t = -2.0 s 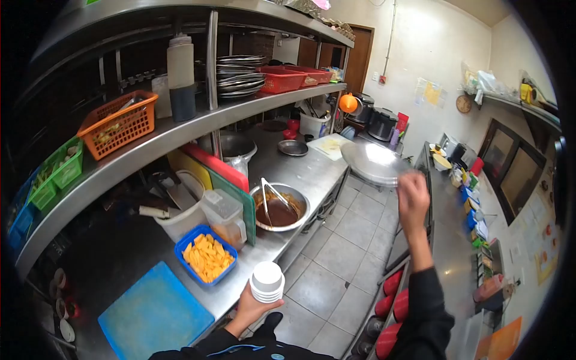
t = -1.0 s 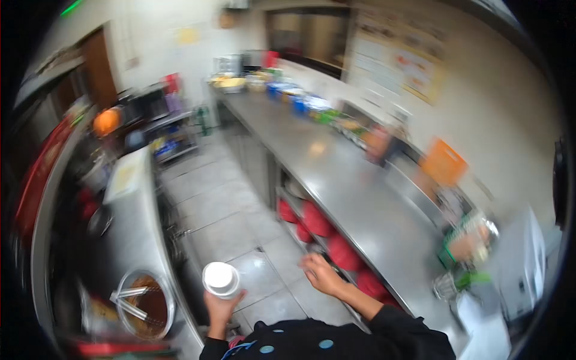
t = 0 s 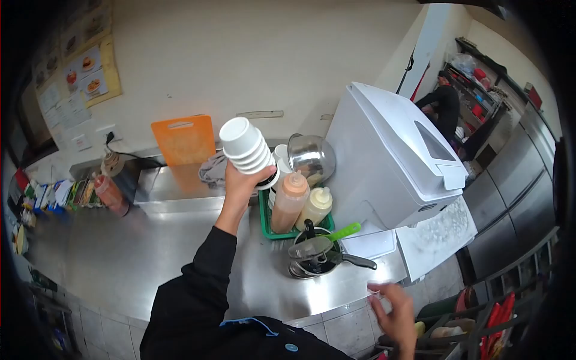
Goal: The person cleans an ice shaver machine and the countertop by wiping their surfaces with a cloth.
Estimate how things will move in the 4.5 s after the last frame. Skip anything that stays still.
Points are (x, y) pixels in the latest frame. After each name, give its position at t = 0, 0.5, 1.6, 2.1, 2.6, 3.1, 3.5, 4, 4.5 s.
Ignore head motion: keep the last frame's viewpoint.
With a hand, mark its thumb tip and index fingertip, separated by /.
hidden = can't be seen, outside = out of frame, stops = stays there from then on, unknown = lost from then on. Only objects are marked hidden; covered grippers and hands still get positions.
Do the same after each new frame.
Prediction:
stack of white cups: (248, 150) (218, 150) (273, 113) (283, 130) (283, 131) (283, 133) (279, 134) (285, 138) (284, 138)
small steel bowl: (311, 158) (321, 149) (215, 238) (215, 238) (215, 238) (215, 238) (215, 238) (215, 238) (206, 255)
left hand: (273, 168)/(255, 147) (237, 164)/(223, 149) (286, 136)/(278, 114) (292, 150)/(286, 127) (291, 150)/(284, 127) (281, 143)/(281, 125) (282, 145)/(282, 128) (283, 145)/(270, 125) (225, 287)/(222, 274)
right hand: (370, 294)/(372, 286) (290, 142)/(290, 140) (237, 270)/(244, 264) (278, 132)/(289, 102) (283, 141)/(295, 109) (283, 170)/(287, 142) (274, 146)/(283, 126) (306, 175)/(305, 143) (353, 242)/(360, 213)

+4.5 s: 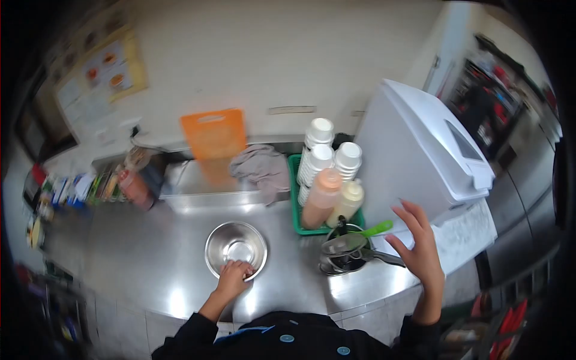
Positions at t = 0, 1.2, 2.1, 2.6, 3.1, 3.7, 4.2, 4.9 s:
small steel bowl: (236, 250) (355, 153) (349, 150) stops
grey cloth: (260, 168) (260, 168) (260, 168) (260, 168) (264, 167) (236, 249) (357, 349) (413, 301)
left hand: (253, 283)/(251, 269) (347, 141)/(338, 120) (357, 336)/(366, 318) outside/(297, 349) (217, 327)/(219, 315) (197, 286)/(200, 275) (279, 288)/(279, 274) (283, 346)/(275, 342)
right hand: (390, 239)/(398, 210) (412, 332)/(424, 321) (359, 354)/(367, 343) (305, 338)/(300, 326) (237, 172)/(252, 155) (222, 268)/(214, 254) (353, 344)/(359, 339) (432, 302)/(434, 295)

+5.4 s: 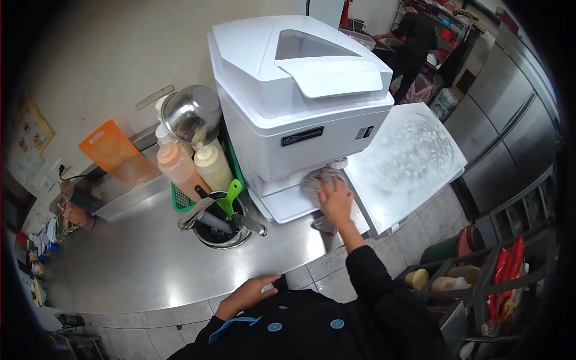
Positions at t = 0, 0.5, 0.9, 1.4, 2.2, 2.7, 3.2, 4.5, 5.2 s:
grey cloth: (322, 189) (420, 84) (258, 41) (297, 21) (339, 56) (320, 64) (356, 79) (256, 137) (387, 50)
left hand: (277, 291)/(280, 277) (277, 262)/(276, 237) (236, 212)/(231, 187) (191, 285)/(170, 271) (234, 148)/(222, 122) (242, 159)/(225, 132) (255, 140)/(243, 109) (231, 241)/(206, 228) (219, 224)/(199, 207)
right hand: (320, 192)/(322, 180) (449, 80)/(427, 65) (255, 42)/(232, 36) (292, 21)/(283, 18) (355, 46)/(351, 40) (332, 68)/(319, 66) (359, 82)/(354, 65) (272, 175)/(261, 151) (394, 96)/(380, 51)

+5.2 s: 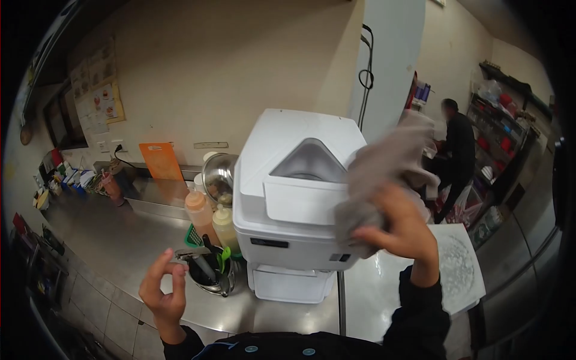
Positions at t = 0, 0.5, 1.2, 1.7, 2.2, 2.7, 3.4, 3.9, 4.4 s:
grey cloth: (385, 180) (266, 123) (246, 148) (298, 205) (434, 257) (378, 227) (360, 140) (380, 189) (338, 230)
white ice shaver lid with triangular window: (304, 166) (304, 166) (304, 166) (304, 166) (311, 169) (321, 53) (315, 59) stops
left hand: (178, 267)/(168, 251) (148, 269)/(137, 257) (153, 270)/(142, 257) (211, 203)/(218, 188) (303, 221)/(315, 211) outside (312, 38)/(307, 15) (361, 65)/(380, 31) (283, 290)/(272, 268)
right hand: (359, 235)/(362, 185) (245, 117)/(253, 120) (230, 188)/(239, 178) (334, 264)/(334, 245) (457, 249)/(447, 242) (377, 245)/(377, 224) (357, 128)/(352, 125) (377, 190)/(376, 183) (322, 253)/(329, 234)

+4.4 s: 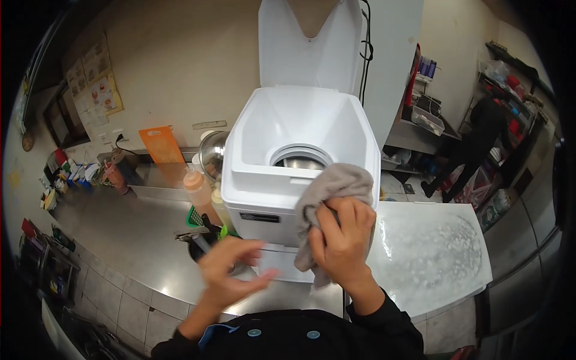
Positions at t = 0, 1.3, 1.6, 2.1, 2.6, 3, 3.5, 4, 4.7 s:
grey cloth: (331, 202) (338, 210) (310, 218) (220, 203) (230, 142) (231, 146) (216, 231) (301, 294) (404, 272)
left hand: (272, 268)/(260, 244) (374, 227)/(378, 206) (273, 220)/(275, 196) (167, 161)/(170, 150) (256, 92)/(261, 92) (252, 94)/(254, 94) (220, 183)/(222, 174) (318, 233)/(320, 210) (371, 305)/(398, 293)
right hand: (315, 228)/(321, 206) (379, 216)/(383, 202) (346, 234)/(350, 215) (340, 225)/(347, 214) (213, 168)/(213, 155) (220, 168)/(213, 150) (244, 285)/(233, 275) (330, 306)/(325, 293) (388, 266)/(396, 256)

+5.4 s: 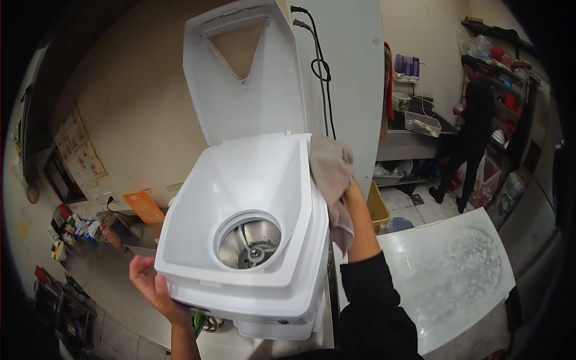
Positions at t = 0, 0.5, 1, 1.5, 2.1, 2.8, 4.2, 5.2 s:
grey cloth: (332, 183) (334, 221) (316, 291) (332, 276) (293, 329) (283, 330) (292, 328) (206, 305)
left hand: (155, 277)/(137, 254) (153, 279)/(145, 258) (150, 280)/(150, 258) (155, 280)/(146, 260) (157, 281)/(146, 260) (161, 280)/(149, 257) (118, 295)/(115, 275) (144, 296)/(133, 285)
right hand: (313, 176)/(314, 166) (313, 203)/(314, 198) (305, 293)/(306, 288) (316, 274)/(316, 271) (287, 326)/(291, 324) (287, 336)/(292, 332) (278, 335)/(273, 326) (196, 303)/(188, 287)

